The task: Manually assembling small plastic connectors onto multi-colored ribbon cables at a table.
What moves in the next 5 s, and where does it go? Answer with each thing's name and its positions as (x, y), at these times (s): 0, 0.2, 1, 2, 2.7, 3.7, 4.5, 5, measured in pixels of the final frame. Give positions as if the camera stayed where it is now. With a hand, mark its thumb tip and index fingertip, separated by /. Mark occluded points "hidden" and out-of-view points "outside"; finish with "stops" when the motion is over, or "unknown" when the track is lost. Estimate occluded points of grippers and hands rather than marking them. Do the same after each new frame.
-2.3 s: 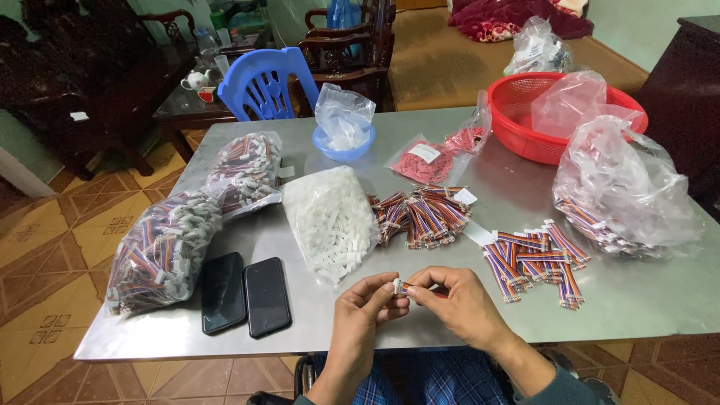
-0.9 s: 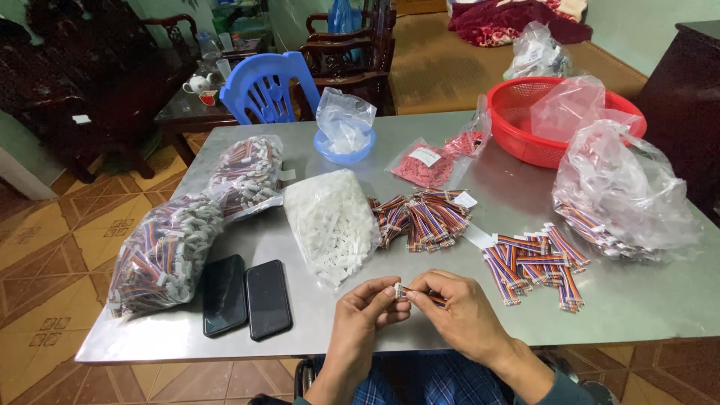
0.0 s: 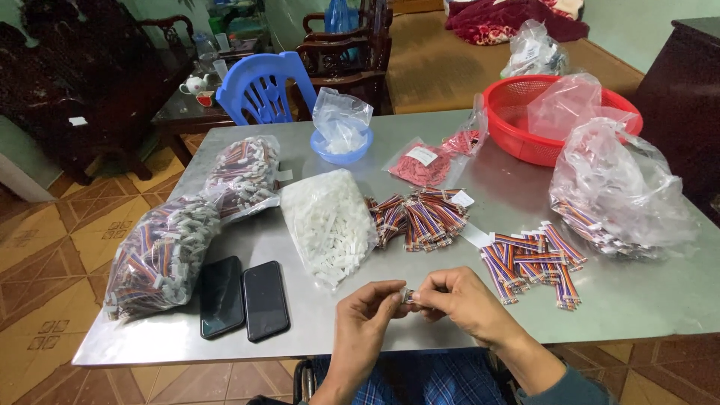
right hand: (410, 293)/(420, 309) (408, 297)/(416, 312) (406, 305)/(413, 308) (403, 296)/(407, 303) (402, 294)/(409, 300) (400, 298)/(405, 308) (400, 292)/(402, 299) (397, 291)/(398, 301)

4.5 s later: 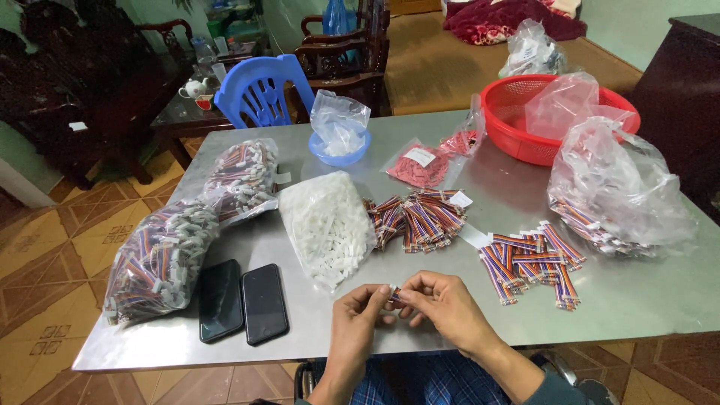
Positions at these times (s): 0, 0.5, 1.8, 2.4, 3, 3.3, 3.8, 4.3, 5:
multi-colored ribbon cable with white connector: (402, 297) (400, 295) (421, 285) (488, 254) (459, 273) (436, 284) (463, 269) (473, 269) (490, 270)
multi-colored ribbon cable: hidden hidden hidden hidden hidden (418, 262) (418, 262) (402, 264) (404, 287)
left hand: (388, 288)/(397, 292) (393, 288)/(399, 296) (413, 276)/(415, 284) (407, 247)/(411, 246) (387, 261)/(393, 252) (419, 274)/(416, 286) (417, 283)/(400, 265) (396, 276)/(400, 275) (405, 312)/(407, 319)
right hand: (399, 294)/(400, 300) (396, 292)/(397, 302) (417, 288)/(418, 289) (472, 255)/(474, 265) (443, 272)/(443, 274) (422, 291)/(426, 295) (450, 274)/(459, 280) (439, 268)/(446, 275) (393, 304)/(399, 309)

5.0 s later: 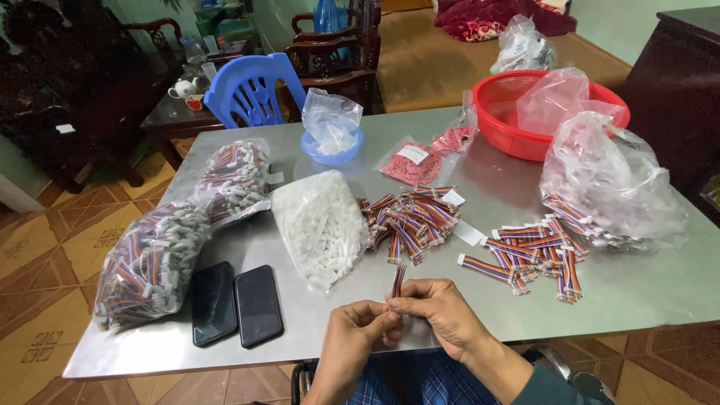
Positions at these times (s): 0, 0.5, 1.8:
multi-colored ribbon cable: (397, 287) (404, 299) (418, 296)
left hand: (399, 312)/(402, 319) (407, 324)/(406, 329) (344, 263)/(342, 255)
right hand: (388, 304)/(393, 309) (396, 293)/(409, 303) (404, 286)/(402, 291)

